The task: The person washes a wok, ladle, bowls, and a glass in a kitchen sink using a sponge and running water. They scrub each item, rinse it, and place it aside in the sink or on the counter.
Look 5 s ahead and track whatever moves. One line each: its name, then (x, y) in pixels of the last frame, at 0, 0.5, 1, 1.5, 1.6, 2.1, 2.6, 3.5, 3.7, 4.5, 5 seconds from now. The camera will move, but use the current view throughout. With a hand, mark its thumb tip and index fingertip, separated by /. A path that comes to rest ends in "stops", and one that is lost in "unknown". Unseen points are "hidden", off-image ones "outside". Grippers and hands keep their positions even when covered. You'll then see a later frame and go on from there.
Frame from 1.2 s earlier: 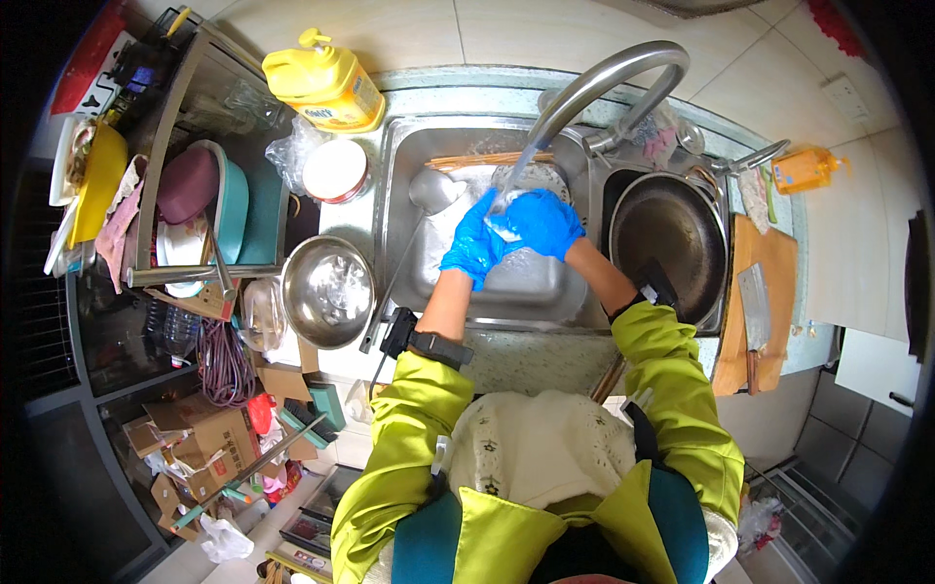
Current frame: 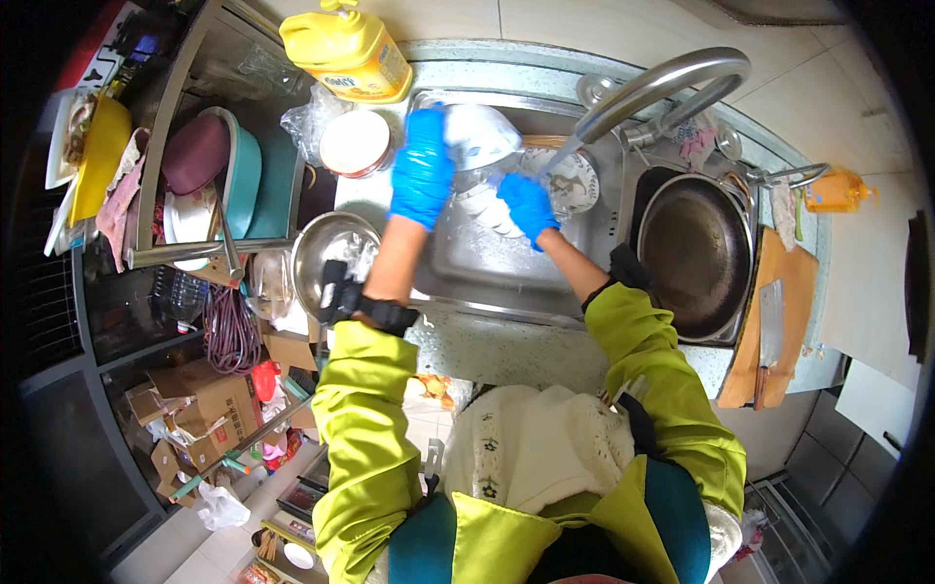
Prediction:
blue-patterned white bowl: (479, 136) (354, 144) (353, 141) (353, 141) (353, 141) (353, 141) (353, 141) hidden hidden hidden hidden
white bowl: (497, 209) (479, 203) (523, 176) (533, 192) (520, 215) (548, 167) (537, 155) (347, 133) stops
white bowl: hidden hidden (474, 287) (474, 287) (474, 287) (474, 287) (474, 287) (481, 219) (526, 179) (536, 188) (433, 124)
left hand: (437, 142)/(438, 103) (332, 150)/(324, 154) (491, 167)/(484, 159) (519, 199)/(516, 181) (529, 186)/(527, 181) (519, 184)/(513, 159) (513, 164)/(503, 159) (321, 151)/(319, 153) (369, 146)/(363, 138) (510, 174)/(512, 149) (397, 145)/(397, 112)
right hand: (505, 195)/(498, 181) (482, 225)/(479, 225) (561, 159)/(532, 156) (549, 207)/(549, 185) (545, 209)/(544, 189) (537, 181)/(540, 171) (551, 159)/(539, 150) (493, 230)/(489, 217) (529, 218)/(529, 201) (540, 173)/(538, 162) (508, 237)/(499, 231)

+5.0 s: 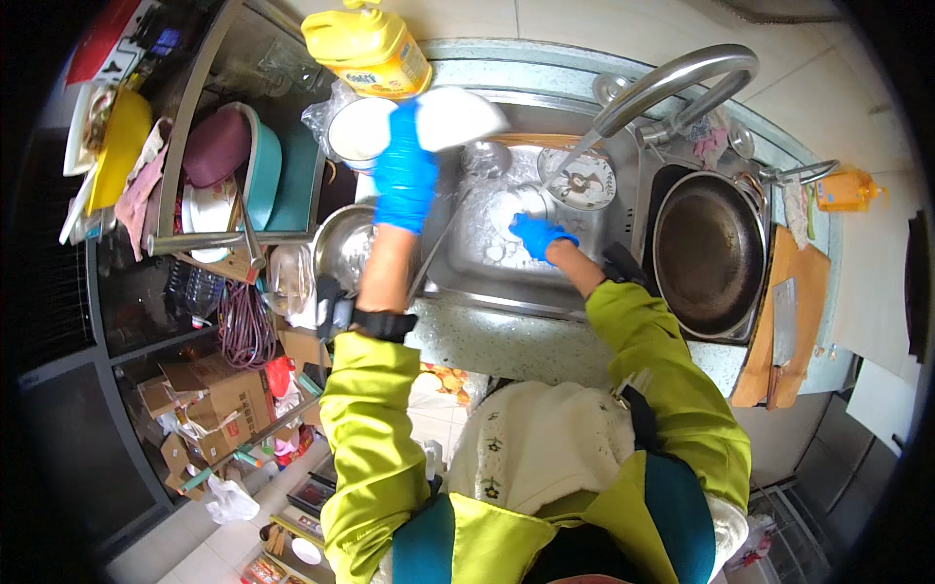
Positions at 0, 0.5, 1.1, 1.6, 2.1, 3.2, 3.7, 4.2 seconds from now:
white bowl: (456, 118) (364, 125) (361, 126) (361, 126) (361, 126) hidden hidden hidden
white bowl: (510, 213) (518, 199) (552, 180) (543, 182) (510, 125) (358, 118) stops
white bowl: hidden (537, 227) (537, 227) (537, 227) (537, 227) (575, 188) (587, 176) (483, 145)
left hand: (418, 140)/(419, 108) (332, 134)/(324, 138) (544, 185)/(546, 170) (529, 170)/(529, 164) (468, 145)/(473, 107) (325, 119)/(319, 108) (324, 111)/(301, 102) (329, 108)/(334, 95)
right hand: (525, 234)/(517, 228) (527, 206)/(524, 197) (576, 200)/(580, 180) (558, 171)/(560, 171) (542, 197)/(536, 189) (562, 199)/(565, 185) (568, 203)/(568, 193) (482, 179)/(489, 156)

